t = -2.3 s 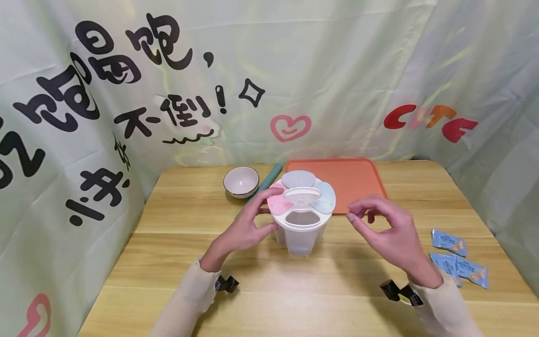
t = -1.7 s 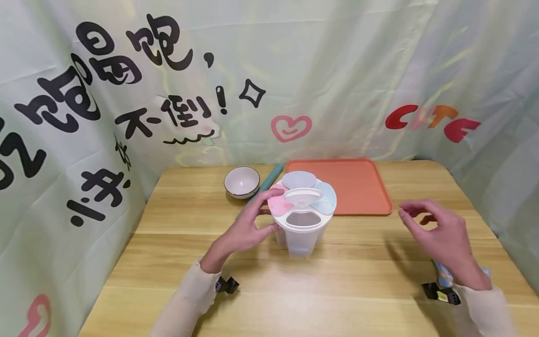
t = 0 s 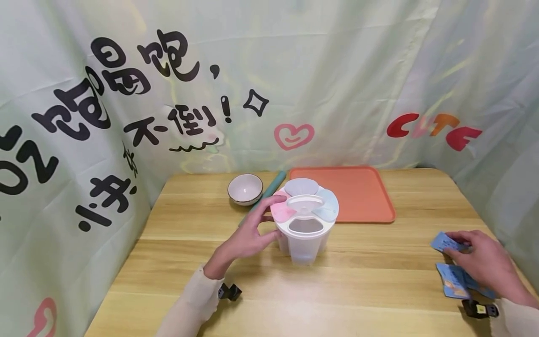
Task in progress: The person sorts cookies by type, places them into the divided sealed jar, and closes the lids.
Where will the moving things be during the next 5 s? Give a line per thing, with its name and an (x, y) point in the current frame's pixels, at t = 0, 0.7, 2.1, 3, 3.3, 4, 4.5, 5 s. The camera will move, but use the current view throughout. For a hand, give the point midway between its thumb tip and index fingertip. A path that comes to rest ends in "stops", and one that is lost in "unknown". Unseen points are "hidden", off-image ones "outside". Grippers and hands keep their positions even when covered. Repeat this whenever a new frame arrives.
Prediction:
blue cookie packet: (448, 244) (435, 231) (360, 215) (324, 217) (318, 217) hidden hidden hidden
right hand: (455, 243) (440, 230) (375, 220) (335, 220) (328, 222) (337, 227) (367, 230) (398, 228)

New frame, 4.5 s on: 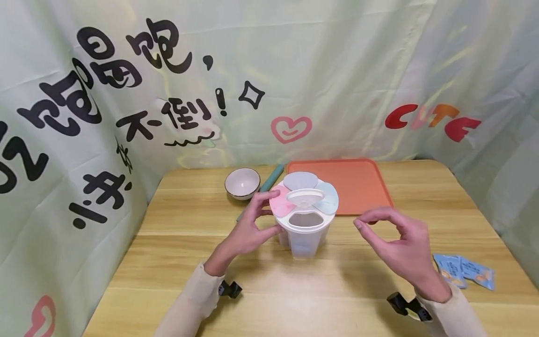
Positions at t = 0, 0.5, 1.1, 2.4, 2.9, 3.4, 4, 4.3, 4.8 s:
blue cookie packet: (477, 273) (477, 273) hidden (477, 275) (464, 259) (451, 241) (393, 213) (363, 213) (319, 214)
right hand: (365, 224) (396, 222) (428, 225) (475, 270) unknown

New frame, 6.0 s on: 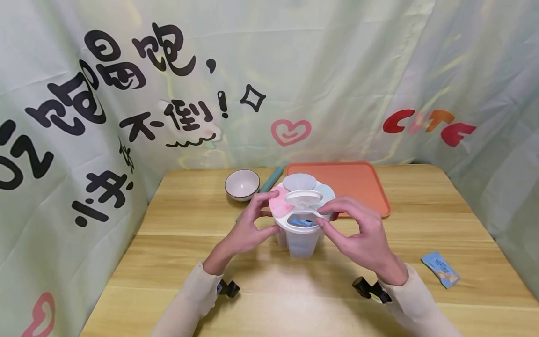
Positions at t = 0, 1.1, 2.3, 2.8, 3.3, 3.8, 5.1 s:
blue cookie packet: (440, 270) (440, 270) (440, 270) (440, 270) (440, 270) (439, 268) (401, 220)
right hand: (324, 218) (314, 221) (366, 218) (407, 224) (432, 243) (444, 265) (419, 221)

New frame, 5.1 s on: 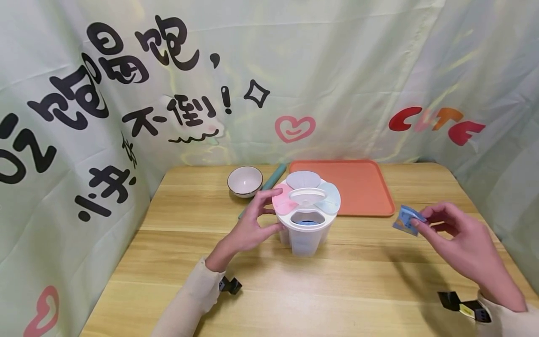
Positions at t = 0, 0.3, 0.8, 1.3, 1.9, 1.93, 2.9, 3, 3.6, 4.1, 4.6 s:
blue cookie packet: (409, 221) (380, 212) (323, 213) (303, 218) (305, 214) (304, 217) hidden hidden hidden hidden hidden
white flip lid of the divided jar: (308, 197) (308, 197) (308, 197) (308, 197) (308, 197) (308, 197) (308, 197) (308, 197) (308, 197) (308, 197) (307, 209)
right hand: (425, 221) (395, 215) (337, 212) (313, 219) (317, 213) (316, 215) (317, 216) (319, 215) (335, 197) (330, 198) (327, 210)

